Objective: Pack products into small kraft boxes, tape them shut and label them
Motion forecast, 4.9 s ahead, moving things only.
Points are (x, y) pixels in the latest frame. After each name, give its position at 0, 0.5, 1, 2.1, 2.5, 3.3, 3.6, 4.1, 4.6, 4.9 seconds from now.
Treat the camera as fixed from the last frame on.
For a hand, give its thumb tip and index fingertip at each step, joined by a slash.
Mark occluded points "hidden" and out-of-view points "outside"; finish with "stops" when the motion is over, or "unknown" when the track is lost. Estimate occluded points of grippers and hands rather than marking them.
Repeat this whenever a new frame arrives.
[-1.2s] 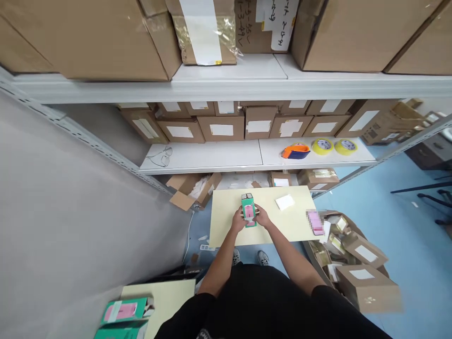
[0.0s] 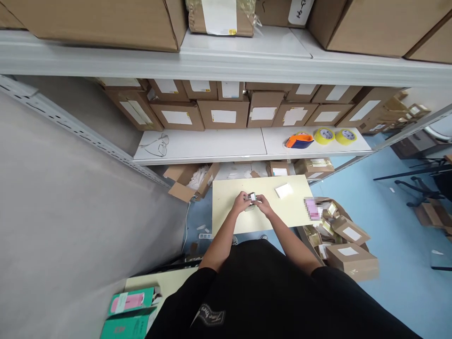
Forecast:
green product box: (251, 199) (252, 202) (252, 202) (249, 220) (248, 228) stops
pink tumbler: hidden hidden hidden (262, 195) (263, 195) (277, 180) stops
right hand: (253, 203)/(254, 197) (259, 201)/(260, 193) (251, 207)/(251, 200) (266, 184)/(273, 181) (265, 183)/(273, 181) (281, 198)/(282, 165) (283, 200)/(286, 167) (281, 202)/(284, 170) (281, 198)/(287, 167) (276, 198)/(282, 167)

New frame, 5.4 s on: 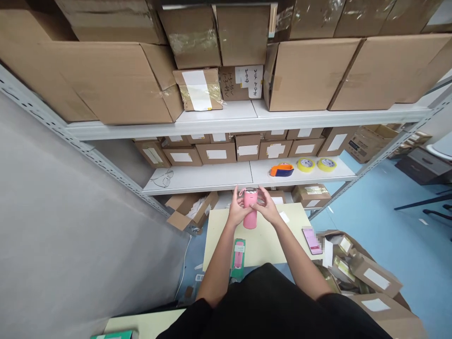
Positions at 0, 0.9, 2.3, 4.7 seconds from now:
green product box: (239, 259) hidden (241, 222) (218, 221)
right hand: (252, 205)/(257, 186) (252, 209)/(255, 200) (258, 210)/(260, 201) (214, 217)/(219, 215)

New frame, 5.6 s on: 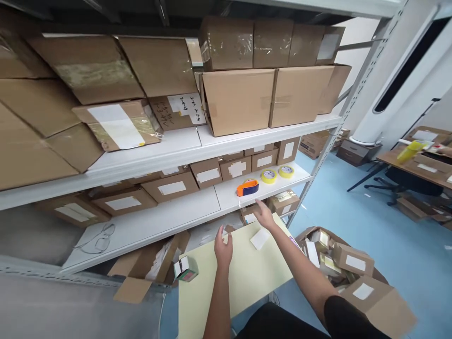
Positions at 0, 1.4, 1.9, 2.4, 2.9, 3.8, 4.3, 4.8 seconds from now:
orange and blue tape dispenser: (248, 188) (260, 249) (280, 265) (287, 259) stops
left hand: (228, 234)/(222, 226) (220, 282)/(217, 272) (235, 300)/(230, 290) (236, 307)/(228, 297) outside unknown
right hand: (254, 211)/(253, 201) (265, 260)/(263, 253) (284, 270)/(282, 266) (266, 258)/(262, 248) outside unknown

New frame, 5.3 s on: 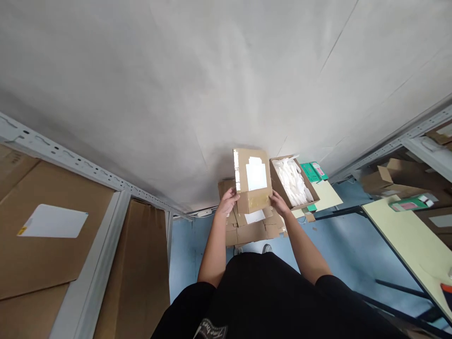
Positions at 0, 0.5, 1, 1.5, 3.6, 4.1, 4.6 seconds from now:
small kraft box with white label: (253, 180) (295, 173) (383, 197) outside (446, 236) (447, 227) (441, 226)
left hand: (240, 195)/(239, 188) (271, 187)/(266, 171) (349, 204)/(341, 184) (419, 217)/(415, 203) outside/(444, 211) (451, 217)/(441, 211) (436, 212)/(427, 207)
right hand: (270, 195)/(268, 189) (320, 199)/(318, 184) (415, 238)/(411, 216) outside (448, 259)/(444, 255) outside outside

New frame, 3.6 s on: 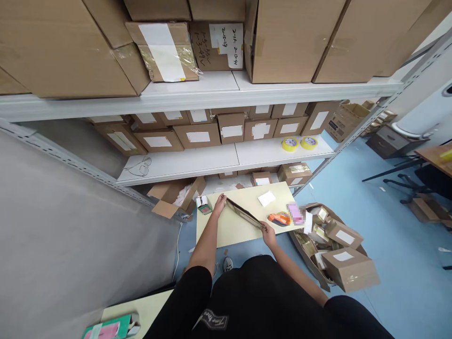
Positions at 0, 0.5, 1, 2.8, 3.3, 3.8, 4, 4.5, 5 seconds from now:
orange and blue tape dispenser: (279, 219) (279, 219) (279, 219) (279, 219) (279, 219) (277, 218) (275, 218) (281, 218) (286, 205)
small kraft box with white label: (244, 213) (237, 211) (235, 214) (235, 217) (237, 217) (240, 219) stops
left hand: (225, 195)/(224, 193) (228, 210)/(223, 202) (223, 209)/(219, 205) (227, 213)/(222, 210) (228, 210)/(220, 204) (228, 211)/(222, 205) stops
right hand: (261, 227)/(258, 222) (250, 216)/(253, 202) (250, 221)/(249, 205) (246, 213)/(251, 208) (263, 210)/(265, 200) (283, 220)/(281, 217) (279, 225)/(278, 220) (282, 222)/(281, 219) (283, 209)/(286, 206)

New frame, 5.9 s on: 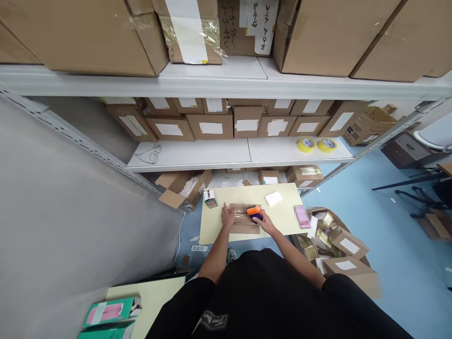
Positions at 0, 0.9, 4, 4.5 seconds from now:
orange and blue tape dispenser: (256, 214) (253, 215) (256, 212) (283, 210)
right hand: (254, 217)/(255, 213) (255, 221)/(255, 214) (255, 217)/(264, 212) (281, 213)/(289, 208)

